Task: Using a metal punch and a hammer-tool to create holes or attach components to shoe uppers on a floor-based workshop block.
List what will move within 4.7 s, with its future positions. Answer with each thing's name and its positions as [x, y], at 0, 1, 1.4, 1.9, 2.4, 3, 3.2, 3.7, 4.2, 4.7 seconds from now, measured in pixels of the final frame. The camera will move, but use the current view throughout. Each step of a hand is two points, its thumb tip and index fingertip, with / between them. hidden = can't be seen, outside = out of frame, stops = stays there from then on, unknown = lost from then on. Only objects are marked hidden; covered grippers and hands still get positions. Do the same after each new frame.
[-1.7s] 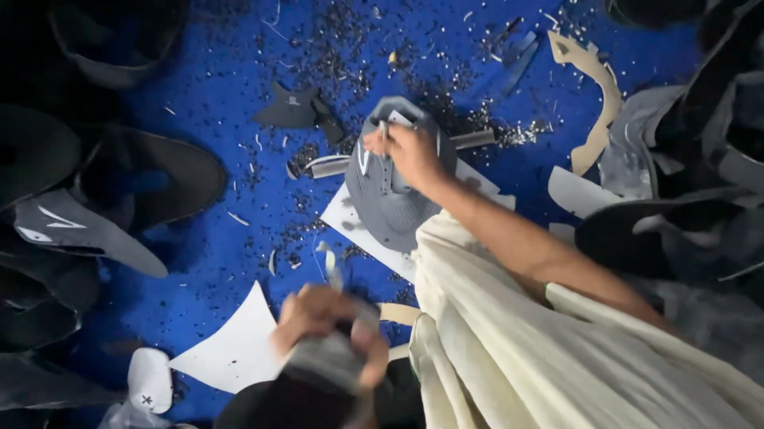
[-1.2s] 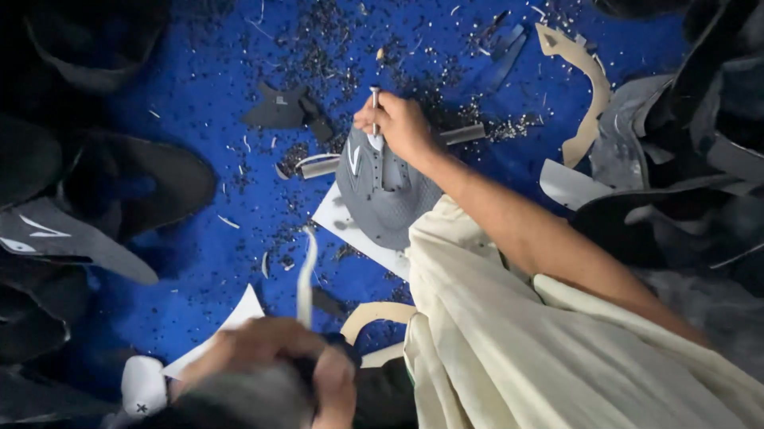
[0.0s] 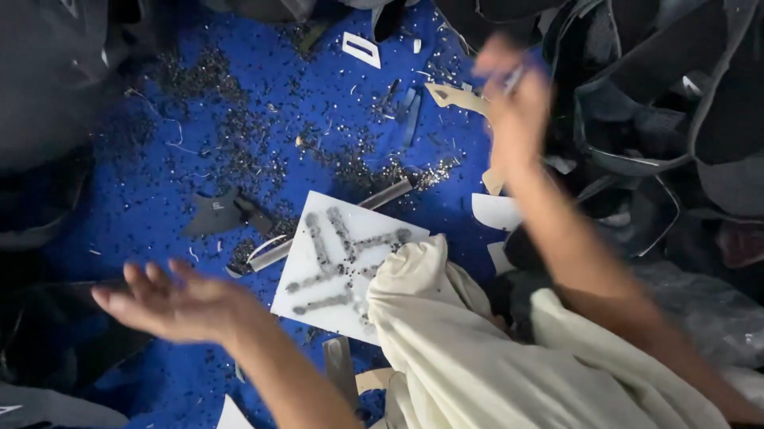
thin metal punch: [513, 80] hidden hidden [367, 232] [340, 228] [346, 266] [342, 209] [341, 243] [335, 211] [330, 203]
flat metal hammer bar with wrapped handle: [341, 379] [341, 379] [341, 379] [340, 391] [339, 401] [327, 369] [298, 336] outside outside outside
gray shoe upper with white markings: hidden [256, 264] [308, 258] [306, 258] [294, 265] stops
left hand: [115, 309]/[97, 294] [230, 272]/[235, 234] [311, 290]/[332, 268] [374, 333]/[359, 297] outside/[330, 410] [370, 360]/[347, 359] [355, 360]/[332, 361] [357, 374]/[325, 370] outside [334, 393]/[300, 402]
right hand: [488, 78]/[491, 67] [306, 223]/[285, 174] [395, 240]/[355, 224] [375, 242]/[363, 233] [337, 235]/[334, 235] [346, 264]/[328, 262] [336, 209]/[335, 214] [341, 246]/[328, 246] [331, 218]/[326, 221] [322, 205]/[321, 210]

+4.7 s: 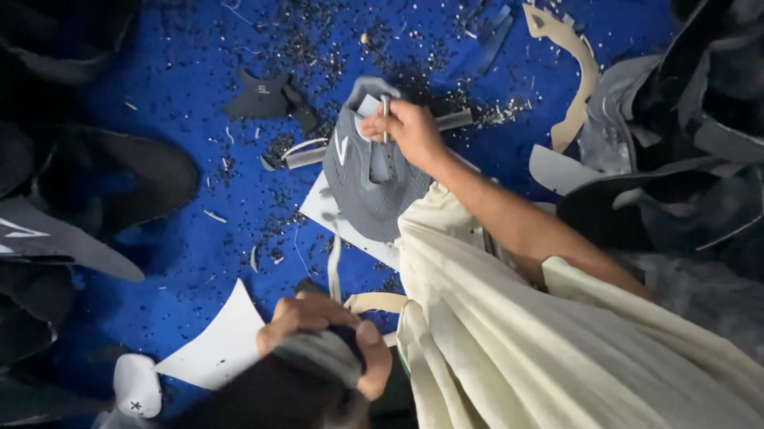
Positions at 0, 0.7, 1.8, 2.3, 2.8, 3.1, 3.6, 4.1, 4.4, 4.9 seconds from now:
thin metal punch: [386, 118] [376, 127] [365, 128] [372, 130] [372, 121] [364, 137] [365, 104] [437, 87] [438, 116] [402, 249]
flat metal hammer bar with wrapped handle: [281, 391] [319, 334] [308, 243] [331, 230] [337, 232] [312, 363] [230, 426] [351, 336] [357, 334] [357, 334]
left hand: [368, 311]/[333, 312] [378, 255]/[346, 246] [365, 274]/[336, 272] [375, 268]/[350, 263] [377, 269]/[352, 263] [360, 276]/[331, 277] [342, 341]/[297, 337] [361, 356]/[329, 345] [340, 180]/[307, 176] [338, 277]/[307, 245]
right hand: [377, 118]/[375, 123] [373, 126]/[364, 123] [358, 124]/[355, 131] [365, 128]/[363, 135] [368, 119]/[365, 125] [362, 139]/[352, 136] [356, 105]/[353, 112] [440, 72]/[430, 73] [431, 117]/[424, 107] [400, 239]/[390, 239]

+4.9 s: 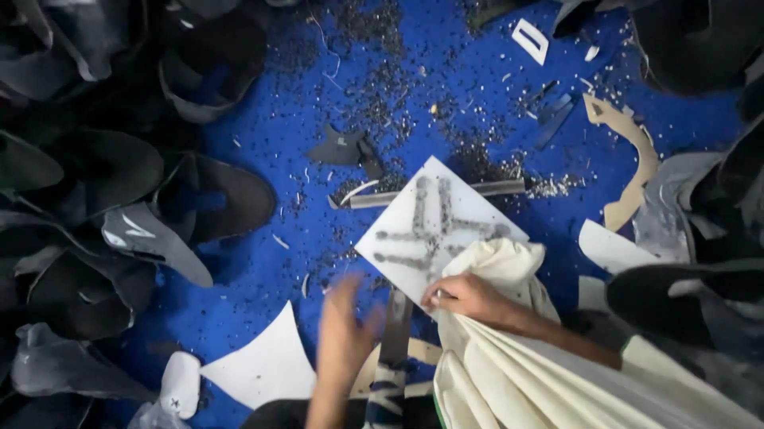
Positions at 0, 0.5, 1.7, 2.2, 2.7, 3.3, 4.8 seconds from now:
thin metal punch: [438, 296] [516, 289] outside [610, 381] [522, 327] [510, 217] hidden
flat metal hammer bar with wrapped handle: [392, 361] hidden [398, 419] [398, 419] [400, 373] [408, 371] [408, 371]
right hand: [437, 286]/[428, 285] [497, 302]/[485, 302] outside [537, 368]/[541, 368] [470, 306]/[472, 304] [492, 226]/[497, 211] [671, 115]/[678, 110]

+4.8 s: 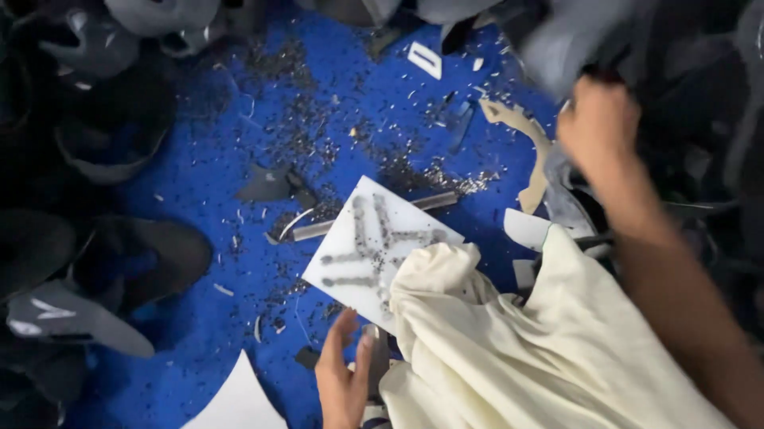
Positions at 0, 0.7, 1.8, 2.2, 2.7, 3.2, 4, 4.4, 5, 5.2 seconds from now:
thin metal punch: hidden hidden [407, 198] [378, 224] [375, 244] [383, 205] [379, 202] [377, 188] [377, 182] [375, 190]
flat metal hammer bar with wrapped handle: [377, 387] [377, 387] [377, 387] [375, 388] outside [337, 329] [217, 426] [345, 290] [314, 305] outside
gray shoe upper with white markings: [579, 42] [348, 250] [356, 239] [358, 247] stops
left hand: [365, 332]/[342, 307] [329, 248]/[318, 240] [379, 341]/[374, 313] outside/[352, 395] [355, 427]/[292, 391] [376, 367]/[355, 364] [357, 373]/[326, 366] [382, 339]/[357, 334] [365, 345]/[344, 344] [343, 395]/[299, 386]
right hand: [565, 107]/[569, 102] [388, 240]/[382, 220] [404, 215]/[395, 205] [373, 229]/[369, 230] [375, 245]/[363, 245] [380, 206]/[376, 212] [373, 207]/[367, 212] [372, 195]/[374, 203] [373, 175]/[370, 180] [369, 190]/[367, 195]

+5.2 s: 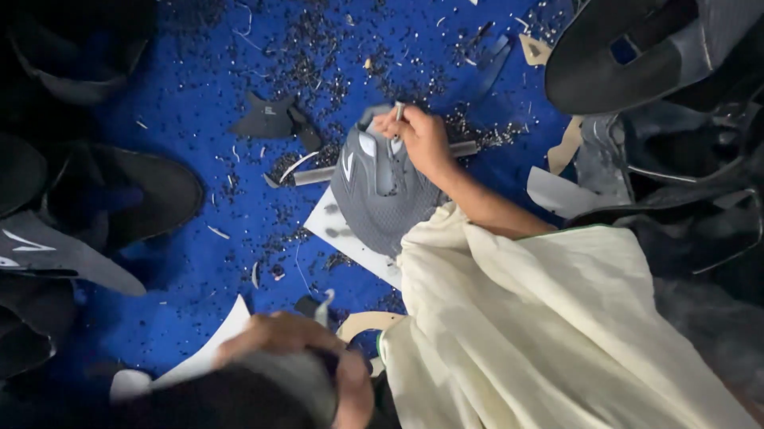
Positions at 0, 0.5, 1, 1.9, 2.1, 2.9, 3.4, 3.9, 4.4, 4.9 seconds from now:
thin metal punch: [398, 120] [410, 99] [369, 163] [373, 132] [367, 158] [375, 98] [393, 116] [534, 129] hidden hidden
flat metal hammer bar with wrapped handle: [239, 399] [333, 244] [303, 404] [260, 266] [321, 350] [315, 225] [343, 237] [367, 320] stops
gray shoe upper with white markings: [384, 184] [384, 184] [384, 184] [384, 184] [384, 184] [384, 184] [384, 184] [399, 174] hidden hidden
gray shoe upper with white markings: [642, 48] [642, 48] [642, 48] [642, 48] [642, 48] [642, 48] [642, 48] [642, 48] [529, 108] [378, 161]
left hand: [364, 338]/[317, 325] [375, 292]/[350, 287] [366, 351]/[319, 344] [362, 321]/[332, 309] [375, 293]/[348, 279] [369, 279]/[339, 277] [376, 289]/[347, 277] [356, 197]/[321, 186] [324, 196]/[297, 157] [327, 181]/[322, 166]
right hand: [391, 120]/[388, 126] [403, 93]/[397, 102] [367, 171]/[361, 174] [368, 128]/[365, 134] [365, 156]/[363, 159] [369, 98]/[367, 107] [392, 111]/[384, 114] [554, 95]/[540, 86] [502, 154]/[508, 141] [409, 155]/[421, 96]

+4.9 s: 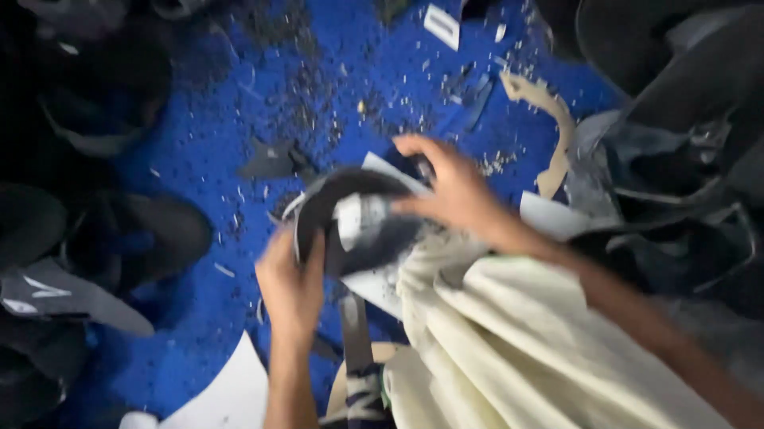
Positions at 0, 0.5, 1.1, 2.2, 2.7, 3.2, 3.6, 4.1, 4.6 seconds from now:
thin metal punch: hidden hidden [405, 186] [397, 192] [386, 211] [387, 190] [387, 177] [394, 181] [380, 193]
flat metal hammer bar with wrapped handle: [361, 363] [361, 363] [361, 363] [364, 295] outside outside [341, 279] [358, 281] [366, 242]
gray shoe upper with white markings: [362, 214] [372, 221] [369, 232] stops
left hand: [316, 236]/[310, 222] [352, 266]/[370, 238] [388, 339]/[367, 307] [400, 347]/[372, 339] [394, 351]/[355, 343] [370, 372]/[331, 372] [389, 329]/[362, 318] [398, 323]/[369, 312] [387, 302]/[357, 287]
right hand: [392, 206]/[398, 153] [433, 217]/[394, 203] [400, 199]/[391, 194] [388, 201]/[383, 209] [383, 213]/[376, 213] [381, 191]/[378, 197] [381, 180]/[376, 187] [385, 178]/[382, 187] [379, 185]/[372, 184]

